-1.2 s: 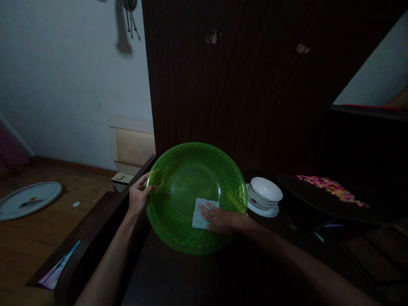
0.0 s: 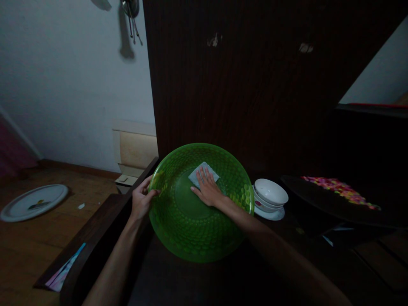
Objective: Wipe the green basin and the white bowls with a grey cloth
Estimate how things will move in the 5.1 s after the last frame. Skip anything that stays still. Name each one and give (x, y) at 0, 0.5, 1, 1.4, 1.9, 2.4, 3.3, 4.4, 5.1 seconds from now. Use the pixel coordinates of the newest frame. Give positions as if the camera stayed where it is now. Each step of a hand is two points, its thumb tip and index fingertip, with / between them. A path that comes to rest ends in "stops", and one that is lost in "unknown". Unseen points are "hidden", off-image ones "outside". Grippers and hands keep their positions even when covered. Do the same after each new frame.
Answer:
green plastic basin: (201, 202) (201, 203) (201, 203) (201, 204) (201, 203) (200, 202) (201, 203) (199, 201) (198, 192)
grey cloth: (204, 176) (189, 178) (181, 188) (182, 198) (185, 207) (185, 202) (201, 174) (185, 210) (187, 198)
right hand: (190, 188)/(196, 171) (176, 195)/(179, 175) (171, 207)/(171, 187) (174, 218)/(170, 198) (181, 229)/(174, 210) (179, 223)/(173, 203) (191, 185)/(191, 170) (182, 232)/(174, 215) (183, 214)/(177, 199)

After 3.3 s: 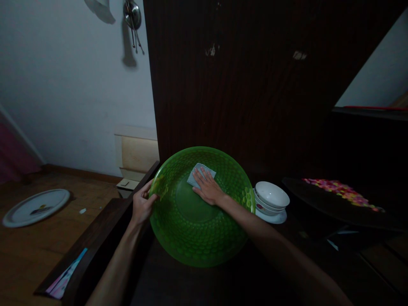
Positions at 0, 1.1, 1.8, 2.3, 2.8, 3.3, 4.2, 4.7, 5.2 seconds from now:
green plastic basin: (202, 207) (200, 204) (199, 196) stops
grey cloth: (201, 177) (186, 214) (188, 201) (203, 175) (205, 180) (192, 201) (210, 196) (215, 182) (214, 203)
right hand: (192, 188)/(192, 173) (184, 236)/(175, 219) (185, 217)/(178, 203) (196, 185)/(194, 173) (196, 195)/(197, 178) (185, 219)/(182, 202) (205, 210)/(200, 195) (202, 195)/(209, 178) (193, 223)/(207, 200)

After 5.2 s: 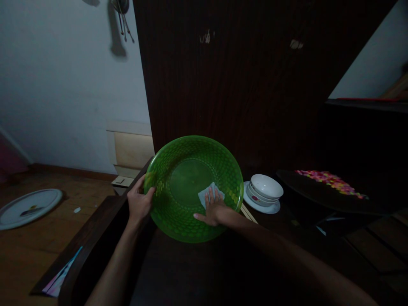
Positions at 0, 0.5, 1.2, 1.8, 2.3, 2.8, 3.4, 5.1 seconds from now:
green plastic basin: (194, 189) (195, 189) (195, 199) (196, 206) (196, 210) (198, 215) (200, 216) (203, 216)
grey cloth: (211, 196) (190, 215) (176, 223) (201, 231) (215, 220) (225, 211) (217, 197) (180, 193)
left hand: (155, 185)/(150, 175) (154, 185)/(151, 175) (151, 187)/(151, 177) (152, 188)/(154, 179) (154, 190)/(157, 183) (156, 194)/(161, 188) stops
right hand: (191, 217)/(204, 195) (173, 231)/(181, 213) (169, 243)/(165, 222) (194, 250)/(189, 236) unknown

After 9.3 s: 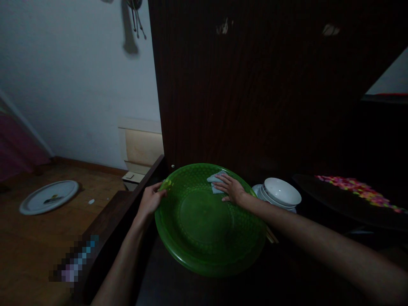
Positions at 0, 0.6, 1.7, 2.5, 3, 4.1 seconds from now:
grey cloth: (218, 182) (203, 180) (185, 183) (203, 179) (207, 179) (198, 183)
right hand: (217, 199)/(211, 188) (203, 197)/(195, 186) (173, 187)/(180, 176) (186, 189)/(199, 175) (208, 188)/(201, 181) (202, 192)/(191, 186)

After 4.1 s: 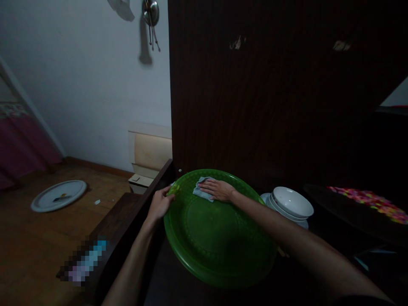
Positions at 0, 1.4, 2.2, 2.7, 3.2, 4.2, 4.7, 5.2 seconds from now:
green plastic basin: (220, 227) (218, 225) (219, 225) (219, 224) (218, 225) (220, 228) (214, 214) (213, 209)
grey cloth: (205, 189) (219, 188) (205, 185) hidden hidden (180, 227) (180, 219) (197, 231)
left hand: (174, 198)/(180, 191) (174, 198)/(180, 189) (174, 197)/(180, 189) (175, 192)/(179, 190) (176, 189)/(178, 188) (180, 191)/(179, 189) (176, 190)/(171, 180) (174, 187)/(167, 178)
right hand: (208, 198)/(198, 191) (216, 202)/(213, 186) (193, 178)/(196, 176) unknown

